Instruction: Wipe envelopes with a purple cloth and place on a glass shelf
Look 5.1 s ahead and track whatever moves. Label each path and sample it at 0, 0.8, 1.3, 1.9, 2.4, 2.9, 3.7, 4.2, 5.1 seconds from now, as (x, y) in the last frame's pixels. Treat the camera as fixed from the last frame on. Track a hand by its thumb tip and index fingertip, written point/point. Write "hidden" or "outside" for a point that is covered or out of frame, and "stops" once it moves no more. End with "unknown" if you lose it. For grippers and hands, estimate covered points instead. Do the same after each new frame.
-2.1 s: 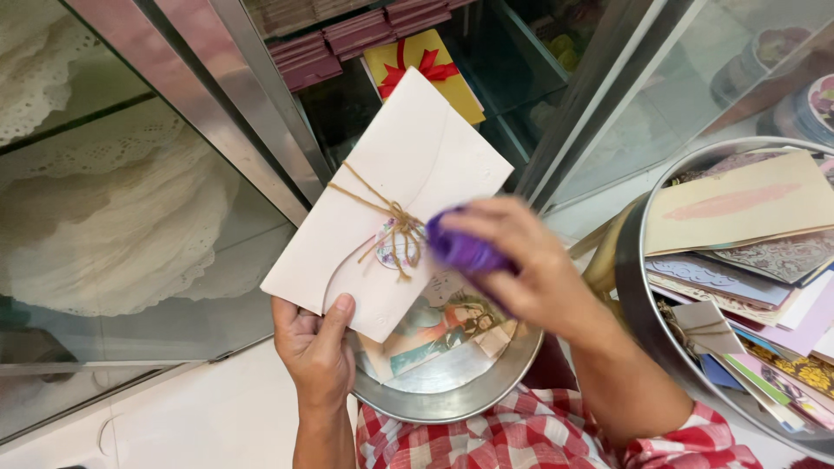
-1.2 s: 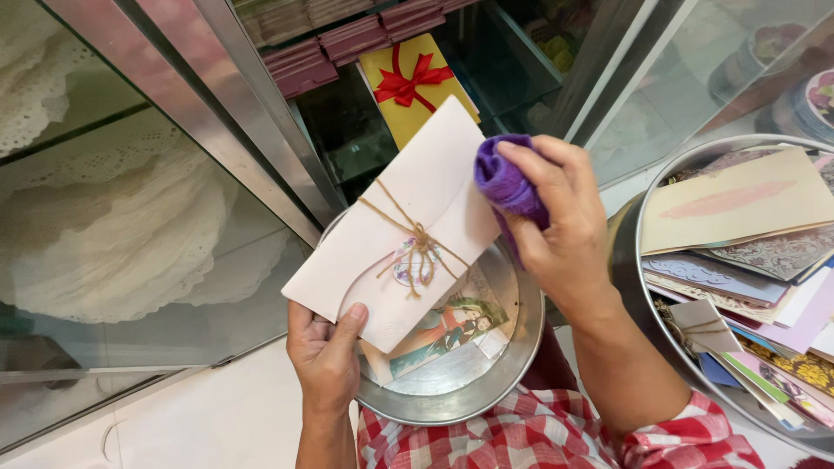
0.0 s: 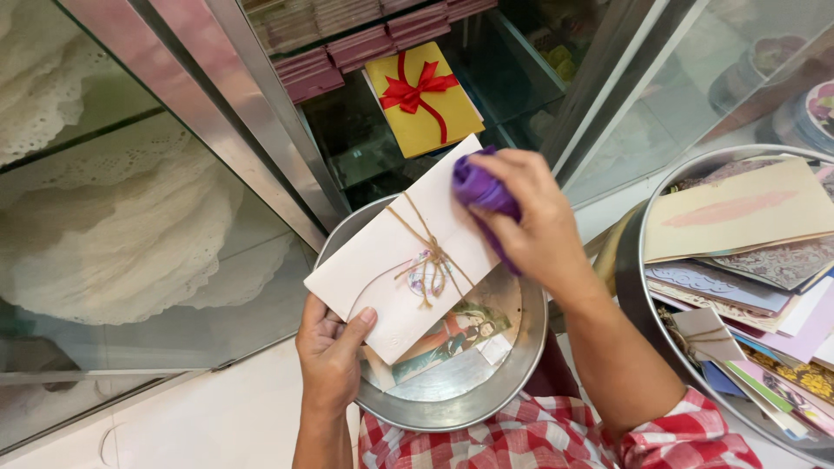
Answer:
rolled purple cloth: (487, 193) (557, 202) (533, 172) (507, 162) (490, 160) (486, 156) (510, 193) (465, 252) (466, 248)
white envelope tied with twine: (409, 249) (449, 185) (449, 109) (432, 99) (422, 97) (418, 96) (408, 99) stops
left hand: (369, 314)/(344, 273) (351, 206)/(341, 183) (433, 146)/(384, 122) (411, 111)/(380, 93) (393, 115)/(368, 96) (397, 124)/(377, 102) (383, 200)/(388, 169) (373, 303)/(370, 290) (394, 335)/(391, 316)
right hand: (481, 205)/(474, 158) (541, 177)/(550, 164) (528, 144)/(536, 147) (495, 130)/(502, 133) (480, 132)/(490, 133) (475, 129)/(484, 129) (501, 184)/(511, 155) (455, 245)/(460, 212) (454, 235)/(463, 205)

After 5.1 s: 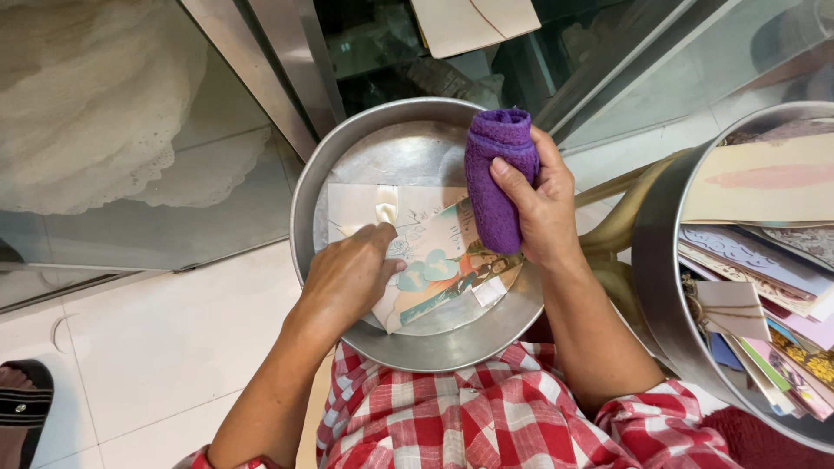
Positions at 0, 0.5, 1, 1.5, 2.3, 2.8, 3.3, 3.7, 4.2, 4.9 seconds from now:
rolled purple cloth: (500, 179) (437, 219) (509, 200) (548, 240) (612, 165) (442, 233) (481, 174) (585, 74) (541, 71) (586, 56)
illustrated couple card with cream printed back: (437, 263) (415, 231) (471, 185) (484, 191) (460, 199) (480, 201) (480, 121) outside outside outside
left hand: (395, 267)/(392, 244) (352, 256)/(360, 239) (426, 297)/(437, 251) (505, 319)/(495, 250) (406, 260)/(390, 218) (432, 262)/(420, 212) (419, 190)/(405, 139) (430, 16)/outside outside (427, 25)/outside
right hand: (490, 161)/(507, 124) (450, 240)/(428, 197) (500, 181)/(528, 123) (543, 192)/(548, 141) (621, 139)/(646, 101) (444, 254)/(416, 207) (483, 202)/(458, 145) (569, 69)/(604, 6) (524, 67)/(547, 2) (564, 46)/outside

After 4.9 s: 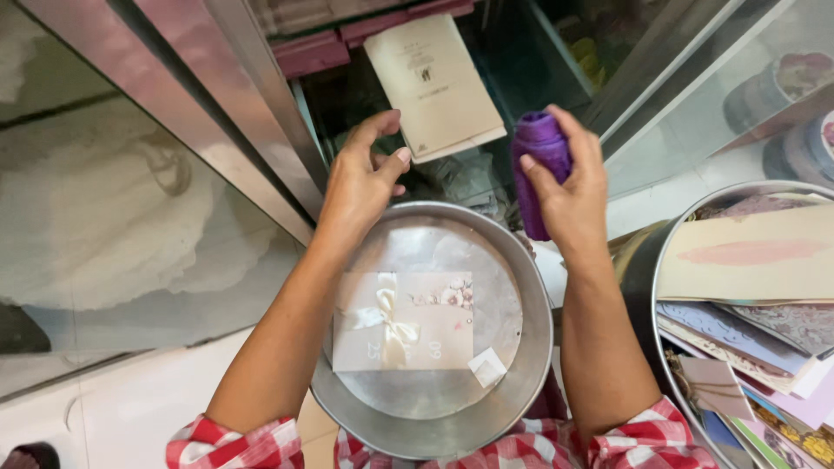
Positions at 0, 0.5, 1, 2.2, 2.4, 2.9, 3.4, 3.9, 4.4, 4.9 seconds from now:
rolled purple cloth: (541, 169) (465, 276) (454, 299) (467, 293) (475, 290) (411, 332) (416, 331) (451, 280) (452, 280) (437, 323)
pink floral envelope with cream bow: (404, 320) (404, 320) (405, 327) (421, 346) (399, 324) (416, 329) (414, 320) (412, 328) (407, 317) (394, 305)
left hand: (404, 152)/(395, 116) (374, 299)/(389, 262) (365, 309)/(376, 269) (376, 355)/(382, 336) (341, 355)/(350, 331) (354, 365)/(361, 339) (349, 359)/(345, 329) (352, 364)/(353, 336) (343, 359)/(341, 331) (330, 355)/(330, 325)
right hand: (522, 161)/(551, 107) (441, 282)/(452, 233) (438, 298)/(443, 254) (452, 286)/(467, 246) (460, 285)/(477, 244) (418, 347)/(393, 315) (420, 349)/(396, 315) (458, 298)/(444, 257) (460, 296)/(449, 257) (451, 337)/(419, 304)

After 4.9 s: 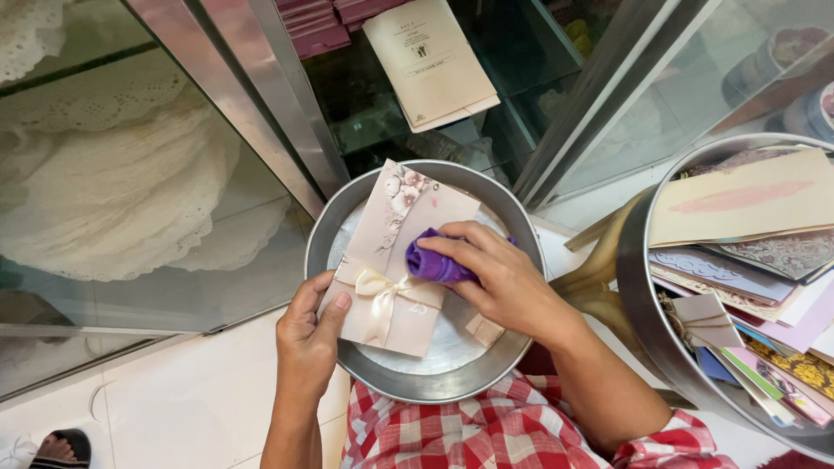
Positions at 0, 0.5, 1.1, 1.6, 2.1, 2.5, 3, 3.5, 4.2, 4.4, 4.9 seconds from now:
rolled purple cloth: (440, 259) (459, 235) (478, 225) (396, 325) (415, 313) (431, 294) (466, 274) (535, 189) (538, 124) (524, 136) (482, 142)
pink floral envelope with cream bow: (401, 258) (397, 254) (398, 244) (401, 231) (389, 228) (389, 227) (379, 224) (438, 123) (433, 50) stops
left hand: (343, 298)/(342, 274) (342, 296)/(339, 273) (342, 293)/(336, 269) (345, 287)/(343, 264) (336, 286)/(330, 261) (335, 285)/(331, 259) (327, 281)/(318, 260) (388, 172)/(379, 148) (424, 89)/(394, 76) (414, 93)/(382, 77) (412, 101)/(386, 82)
right hand: (454, 273)/(423, 240) (466, 254)/(446, 216) (476, 241)/(470, 200) (410, 340)/(372, 313) (433, 329)/(390, 303) (447, 311)/(412, 281) (467, 290)/(445, 252) (520, 180)/(538, 132) (534, 81)/(538, 82) (520, 92)/(523, 93) (472, 85)/(459, 113)

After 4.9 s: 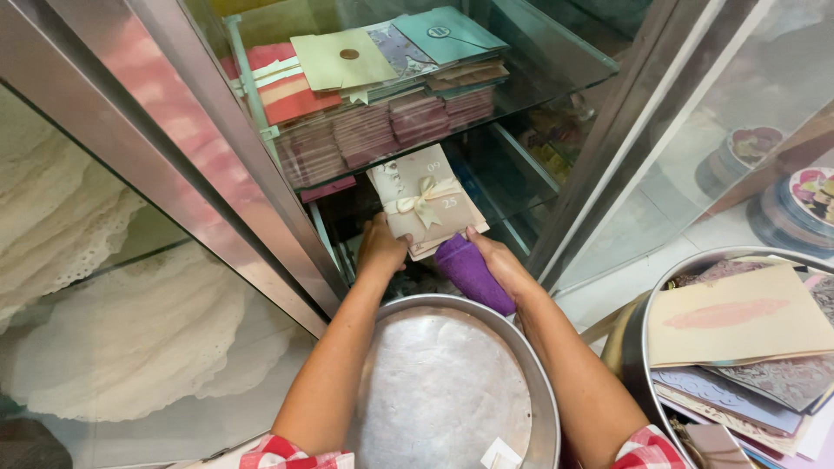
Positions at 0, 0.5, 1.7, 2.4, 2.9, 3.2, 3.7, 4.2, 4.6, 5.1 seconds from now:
rolled purple cloth: (472, 272) (462, 265) (491, 274) (487, 285) (480, 284) (485, 279) (484, 271) (437, 225) (411, 190) (353, 153)
pink floral envelope with cream bow: (426, 198) (425, 199) (437, 200) (442, 198) (438, 198) (444, 199) (445, 174) (397, 131) (364, 102) (308, 83)
yellow envelope with red ribbon: hidden hidden hidden hidden hidden hidden (503, 219) (462, 167) (430, 131) (369, 94)
left hand: (407, 235)/(385, 218) (415, 238)/(391, 222) (414, 227)/(401, 223) (420, 229)/(405, 223) (421, 226)/(408, 224) (429, 228)/(419, 224) (424, 221)/(408, 204) (378, 187)/(361, 171) (345, 155)/(333, 147) (336, 159)/(317, 159)
right hand: (457, 227)/(449, 246) (455, 238)/(448, 240) (487, 233)/(487, 229) (489, 240)/(503, 227) (481, 240)/(490, 223) (478, 236)/(472, 246) (482, 230)/(465, 251) (428, 199)/(422, 182) (398, 166)/(393, 164) (349, 110)/(344, 111)

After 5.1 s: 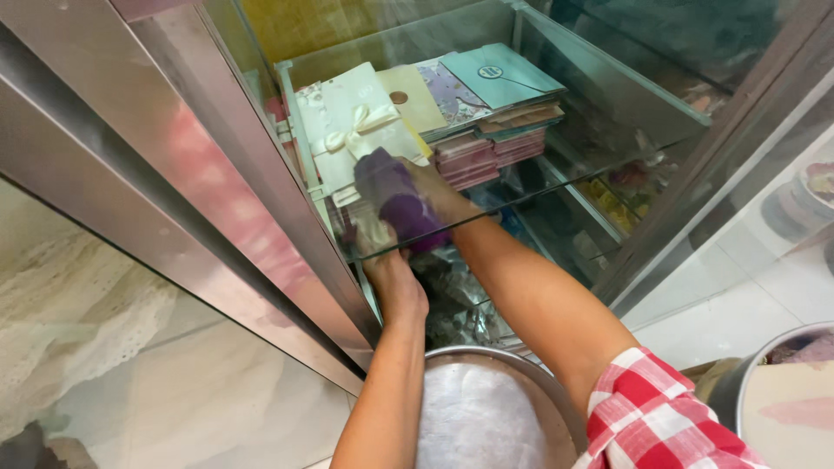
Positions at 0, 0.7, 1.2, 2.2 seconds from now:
rolled purple cloth: (397, 199) (385, 209) (402, 216) (592, 424)
pink floral envelope with cream bow: (356, 130) (343, 121) (340, 115) hidden
yellow envelope with red ribbon: (417, 141) (395, 130) (389, 124) hidden
left hand: (385, 219)/(363, 215) (374, 220)/(361, 214) (374, 230)/(359, 222) (498, 360)/(490, 355)
right hand: (395, 157)/(390, 157) (398, 170)/(380, 164) (412, 173)/(396, 166) (604, 399)/(587, 353)

